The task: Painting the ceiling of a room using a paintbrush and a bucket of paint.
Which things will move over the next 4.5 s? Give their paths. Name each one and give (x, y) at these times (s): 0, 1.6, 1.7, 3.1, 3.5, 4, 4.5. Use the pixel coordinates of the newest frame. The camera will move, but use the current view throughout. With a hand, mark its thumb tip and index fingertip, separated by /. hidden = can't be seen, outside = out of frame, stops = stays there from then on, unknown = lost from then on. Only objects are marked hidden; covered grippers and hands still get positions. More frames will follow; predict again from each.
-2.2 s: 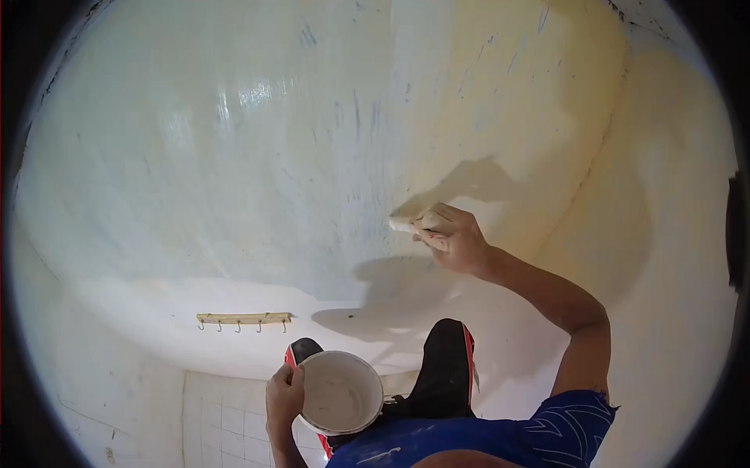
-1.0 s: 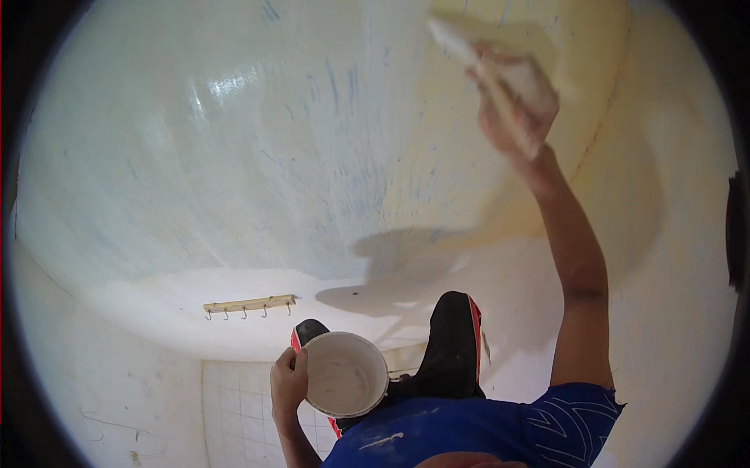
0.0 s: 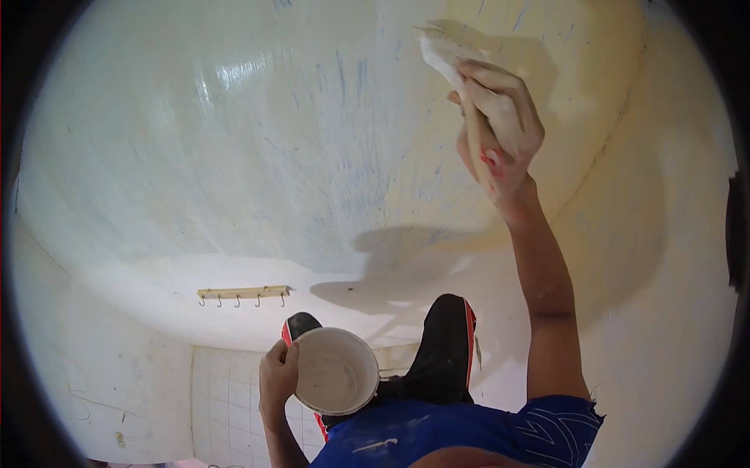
wide paintbrush with wooden handle: (463, 88) (417, 266) (420, 269) hidden (444, 30) outside (418, 46)
right hand: (457, 105)/(469, 97) (418, 262)/(422, 255) (422, 263)/(426, 257) unknown

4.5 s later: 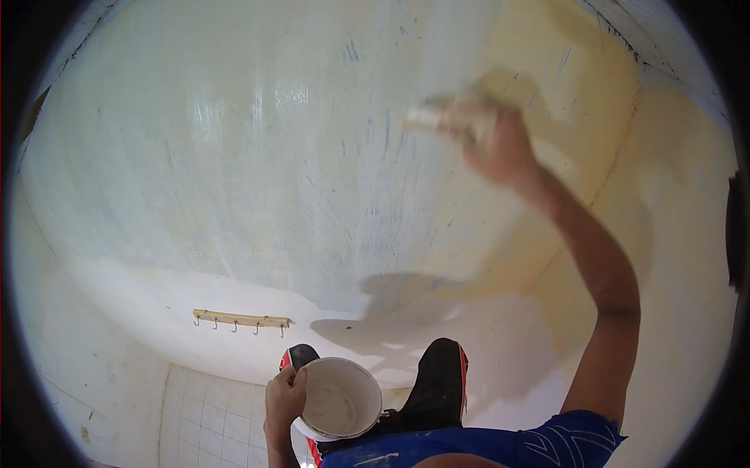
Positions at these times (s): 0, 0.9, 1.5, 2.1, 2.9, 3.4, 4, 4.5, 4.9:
wide paintbrush with wooden handle: (448, 121) (431, 116) (429, 45) (456, 39) (466, 43) (380, 269) (455, 178) (417, 318) (346, 388)
right hand: (445, 122)/(435, 113) (422, 128)/(417, 117) (431, 56)/(419, 36) (456, 37)/(453, 31) (458, 49)/(462, 40) (388, 274)/(387, 275) (456, 199)/(453, 196) (428, 316)/(430, 316) (345, 390)/(351, 384)

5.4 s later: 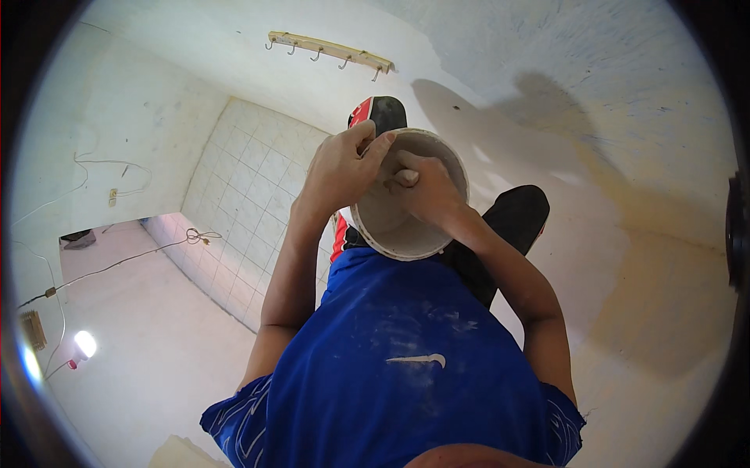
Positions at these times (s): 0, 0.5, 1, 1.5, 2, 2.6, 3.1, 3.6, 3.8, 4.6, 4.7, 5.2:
wide paintbrush with wooden handle: (401, 181) (393, 186) (383, 196) (401, 181) (513, 177) (463, 179) (459, 193) (463, 190) (459, 190) (466, 197) stops
left hand: (388, 136)/(371, 151) (386, 134)/(362, 154) (382, 137)/(356, 159) (385, 131)/(359, 152) (386, 136)/(362, 153) (372, 119)/(351, 147) outside outside outside/(318, 8) (344, 28)/(362, 62) (343, 29)/(361, 64) (361, 40)/(380, 67)
right hand: (389, 185)/(395, 173) (383, 192)/(385, 182) (377, 205)/(381, 195) (394, 193)/(401, 182) (535, 176)/(530, 169) (481, 193)/(480, 191) (469, 199)/(471, 195) (475, 193)/(478, 191) (472, 197)/(474, 194) (473, 207)/(476, 201) stops

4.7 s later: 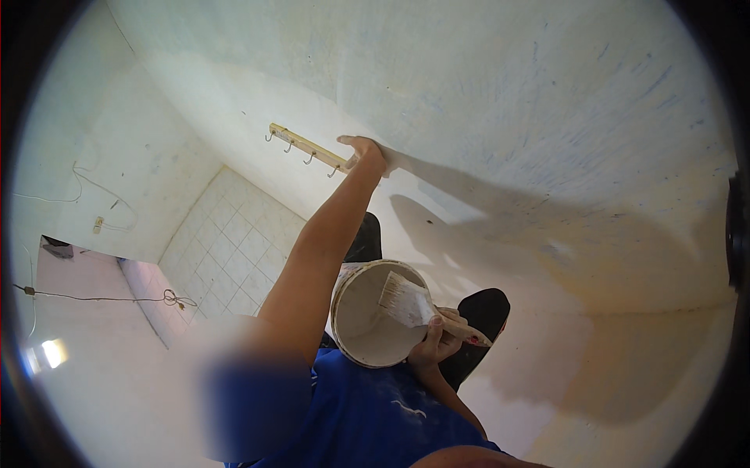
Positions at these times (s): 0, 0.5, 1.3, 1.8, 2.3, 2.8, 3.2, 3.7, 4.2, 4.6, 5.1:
left hand: (337, 139)/(348, 173) (351, 150)/(365, 176) (374, 151)/(389, 186) (330, 148)/(377, 173) (346, 192)/(325, 198) (376, 208)/(345, 199) (372, 203)/(348, 198) (359, 222)/(347, 210) (363, 200)/(348, 196) (363, 218)/(353, 206) (370, 221)/(354, 208)

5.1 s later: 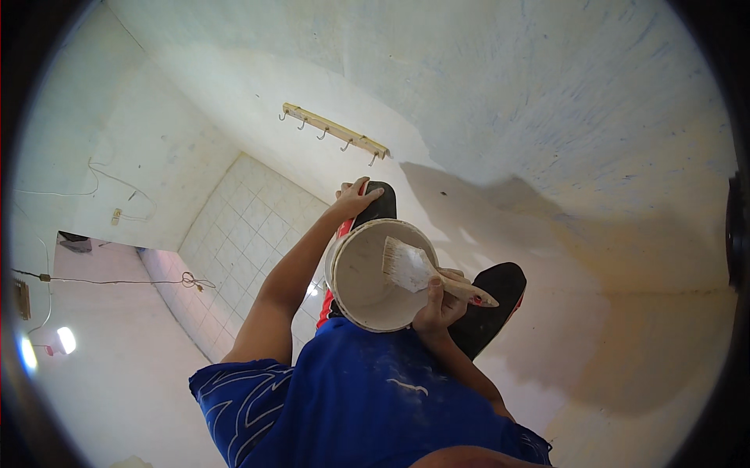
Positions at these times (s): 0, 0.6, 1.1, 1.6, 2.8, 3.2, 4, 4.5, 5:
white paint bucket: (383, 275) (383, 277) (382, 275) (381, 275) (378, 266) (388, 267) (385, 258) stops
wide paintbrush with wooden handle: (434, 274) (432, 275) (427, 271) (423, 274) (411, 253) (381, 255) (422, 269) (508, 233) (596, 232)
left hand: (380, 193)/(365, 182) (355, 224)/(345, 202) (343, 233)/(329, 245) (340, 248)/(326, 251) (346, 231)/(329, 237) (352, 236)/(340, 239) (355, 221)/(339, 230) (366, 218)/(350, 231) (359, 215)/(344, 227)
right hand: (434, 280)/(437, 273) (433, 281)/(438, 272) (429, 277)/(435, 270) (424, 277)/(429, 270) (407, 255)/(414, 251) (375, 266)/(387, 264) (416, 280)/(423, 270) (536, 239)/(521, 231) (624, 253)/(622, 245)

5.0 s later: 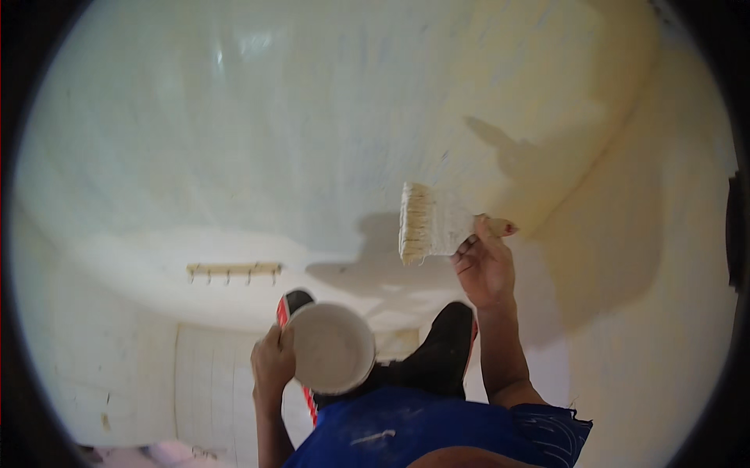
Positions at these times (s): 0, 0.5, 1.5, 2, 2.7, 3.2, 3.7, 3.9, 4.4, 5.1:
wide paintbrush with wooden handle: (451, 226) hidden hidden hidden hidden hidden (508, 74) (536, 4) (543, 10) hidden

